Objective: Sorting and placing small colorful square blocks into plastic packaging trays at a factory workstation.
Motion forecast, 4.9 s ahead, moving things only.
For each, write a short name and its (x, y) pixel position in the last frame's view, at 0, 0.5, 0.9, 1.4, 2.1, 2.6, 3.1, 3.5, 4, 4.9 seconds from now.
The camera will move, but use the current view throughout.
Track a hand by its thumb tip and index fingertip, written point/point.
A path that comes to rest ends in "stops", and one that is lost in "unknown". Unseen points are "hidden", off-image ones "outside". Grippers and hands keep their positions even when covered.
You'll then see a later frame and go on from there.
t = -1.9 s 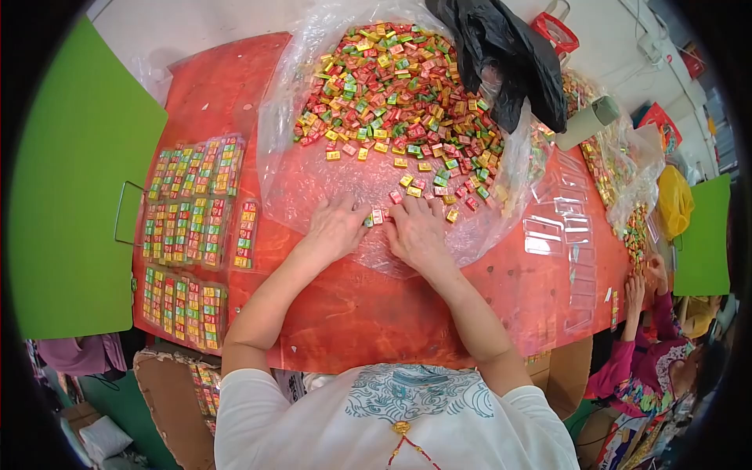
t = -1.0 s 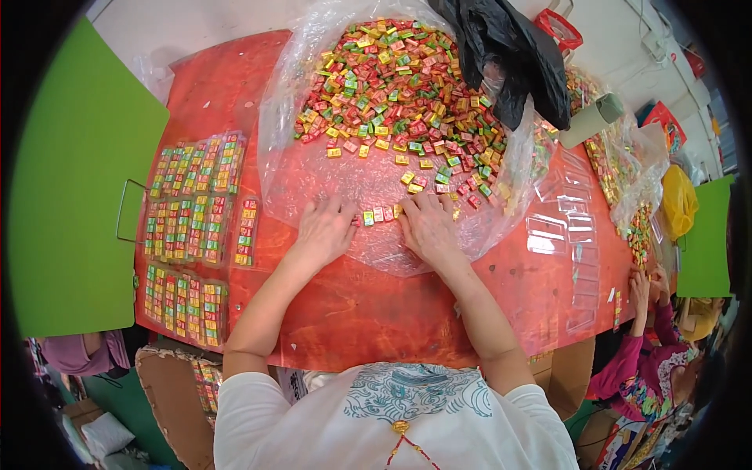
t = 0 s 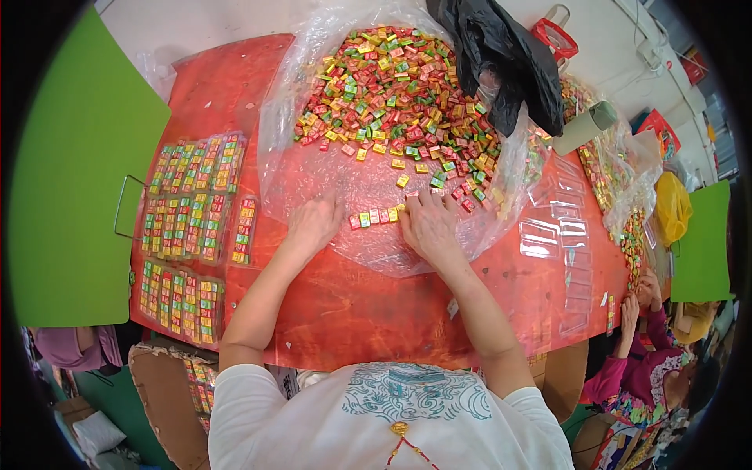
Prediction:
row of multicolored blocks: (375, 217) (373, 217) (368, 217) (372, 216) (397, 246) (399, 244) (411, 242) (356, 213) (323, 198) hidden
clear plastic tray: hidden hidden hidden hidden (399, 249) (398, 243) (406, 242) (350, 216) (319, 201) hidden
left hand: (339, 206)/(329, 202) (335, 227)/(335, 212) (344, 232)/(342, 209) (359, 226)/(360, 212) (378, 268)/(378, 230) (388, 280)/(388, 236) (390, 260)/(403, 232) (345, 234)/(347, 209) (317, 214)/(314, 194) (242, 224)/(239, 194)
right hand: (407, 211)/(412, 207) (407, 239)/(408, 227) (394, 225)/(396, 206) (390, 219)/(387, 208) (422, 246)/(422, 235) (414, 251)/(405, 236) (429, 254)/(427, 237) (437, 238)/(436, 219) (431, 223)/(430, 207) (450, 268)/(461, 242)

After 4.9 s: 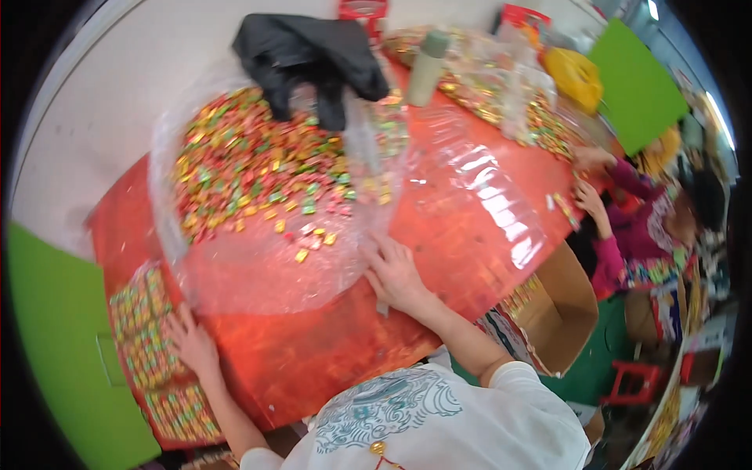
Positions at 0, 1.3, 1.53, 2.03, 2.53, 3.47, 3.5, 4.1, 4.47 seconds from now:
clear plastic tray: hidden (417, 193) (410, 211) (393, 251) (360, 300) (346, 300) stops
clear plastic tray: hidden hidden hidden hidden (376, 328) (355, 333) stops
clear plastic tray: hidden hidden hidden (415, 328) (377, 350) (365, 354) stops
left hand: (197, 327)/(180, 304) (364, 300)/(362, 263) (401, 318)/(399, 275) (413, 341)/(403, 297) (366, 365)/(360, 328) (299, 261)/(295, 236) (297, 252)/(292, 226) (296, 297)/(292, 273) (291, 251)/(286, 233)
right hand: (369, 273)/(363, 246) (400, 227)/(408, 203) (388, 265)/(395, 244) (398, 272)/(392, 255) (371, 304)/(366, 290) (347, 241)/(343, 230) (340, 236)/(336, 225) (363, 271)/(359, 264) (328, 245)/(326, 234)

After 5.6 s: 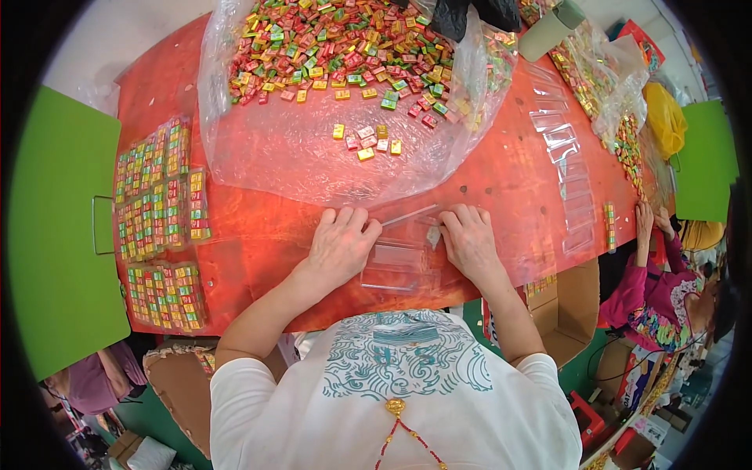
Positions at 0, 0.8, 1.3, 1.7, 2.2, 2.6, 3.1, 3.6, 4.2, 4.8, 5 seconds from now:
clear plastic tray: (407, 222) (338, 103) (321, 104) stops
left hand: (365, 238)/(370, 229) (303, 196)/(306, 180) (290, 189)/(296, 171) (326, 149)/(331, 133) (339, 155)/(338, 138) (347, 154)/(346, 133) (358, 155)/(359, 129) (361, 155)/(366, 129) (368, 154)/(364, 132) (365, 158)/(362, 128) (355, 160)/(355, 125)
right hand: (445, 227)/(443, 219) (360, 98)/(356, 89) (345, 95)/(338, 82) (386, 146)/(381, 127) (386, 146)/(389, 131) (376, 148)/(382, 135) (376, 161)/(380, 149) (377, 146)/(388, 133) (404, 144)/(410, 135) (418, 141)/(416, 129) (418, 141)/(421, 129)

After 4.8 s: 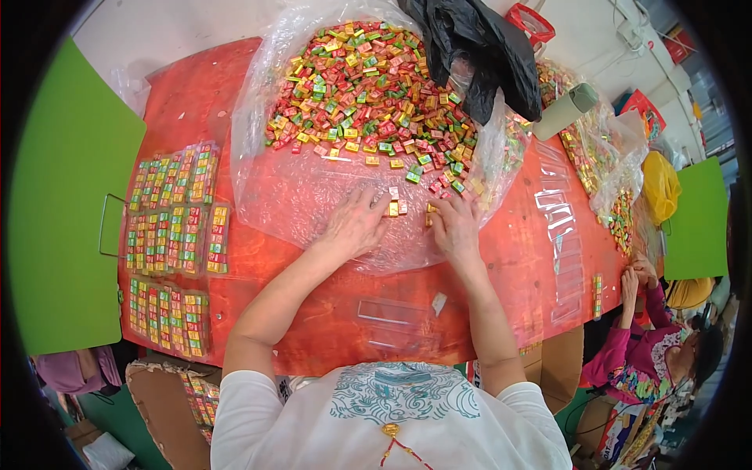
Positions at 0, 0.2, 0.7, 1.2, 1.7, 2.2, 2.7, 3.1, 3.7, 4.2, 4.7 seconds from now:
row of red and yellow blocks: (396, 209) (391, 208) (384, 209) (386, 208) (383, 209) (353, 241) (336, 244) (344, 246) (353, 248) stops
clear plastic tray: hidden hidden hidden hidden hidden (351, 255) (339, 244) (345, 246) (354, 249) (357, 247) (354, 242)
yellow block: hidden hidden hidden hidden hidden (427, 198) (427, 198) (427, 198) (391, 235) (375, 248) hidden
left hand: (383, 223)/(386, 195) (374, 224)/(380, 192) (362, 220)/(364, 191) (362, 217)/(365, 196) (364, 215)/(366, 198) (331, 240)/(340, 221) (314, 245)/(315, 216) (324, 259)/(322, 222) (340, 267)/(337, 227) (342, 266)/(339, 226) (336, 257)/(342, 228)
right hand: (433, 214)/(433, 202) (433, 214)/(437, 203) (417, 211)/(422, 204) (407, 214)/(406, 196) (397, 213)/(401, 198) (369, 244)/(376, 235) (359, 256)/(361, 244) (381, 238)/(381, 230) (390, 241)/(395, 229) (381, 251)/(381, 242) (409, 259)/(408, 251)

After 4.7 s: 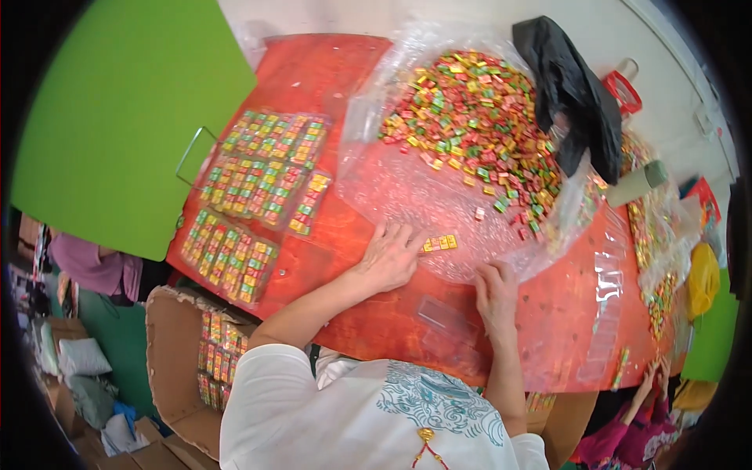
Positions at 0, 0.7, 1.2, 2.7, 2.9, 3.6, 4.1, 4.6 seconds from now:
row of red and yellow blocks: (436, 244) (316, 187) (309, 200) stops
clear plastic tray: (436, 246) (316, 188) (309, 200) stops
clear plastic tray: (443, 315) (443, 315) (436, 316) (457, 226) (457, 230) (441, 218) (429, 224) (430, 214)
clear plastic tray: (449, 343) (449, 343) (449, 343) (449, 343) (441, 355) (443, 358) (442, 358) (486, 240)
left hand: (412, 255)/(426, 231) (313, 212)/(300, 190) (382, 256)/(387, 225) (433, 265)/(446, 252) (441, 252)/(455, 237) (431, 225)/(444, 216) (412, 232)/(423, 230) (416, 228)/(425, 224)
right hand: (476, 277)/(477, 269) (487, 286)/(489, 278) (444, 340)/(448, 326) (461, 330)/(465, 311) (442, 354)/(446, 334) (436, 366)/(437, 348) (444, 363)/(438, 352) (492, 240)/(490, 229)

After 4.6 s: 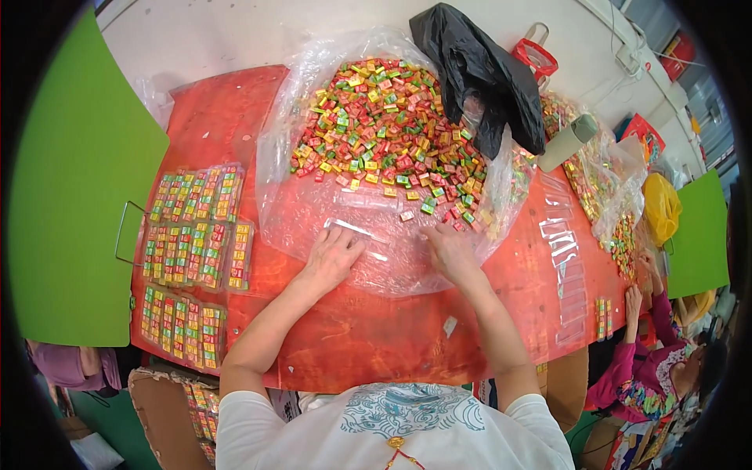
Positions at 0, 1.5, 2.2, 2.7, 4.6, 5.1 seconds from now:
left hand: (351, 253)/(358, 246) (334, 226)/(331, 217) (335, 222)/(335, 207) (339, 217)/(333, 208) (342, 210)/(348, 182) (332, 208)/(331, 193)
right hand: (429, 244)/(425, 233) (381, 236)/(384, 226) (371, 211)/(372, 201) (375, 208)/(377, 195) (362, 202)/(361, 191) (356, 205)/(355, 194)

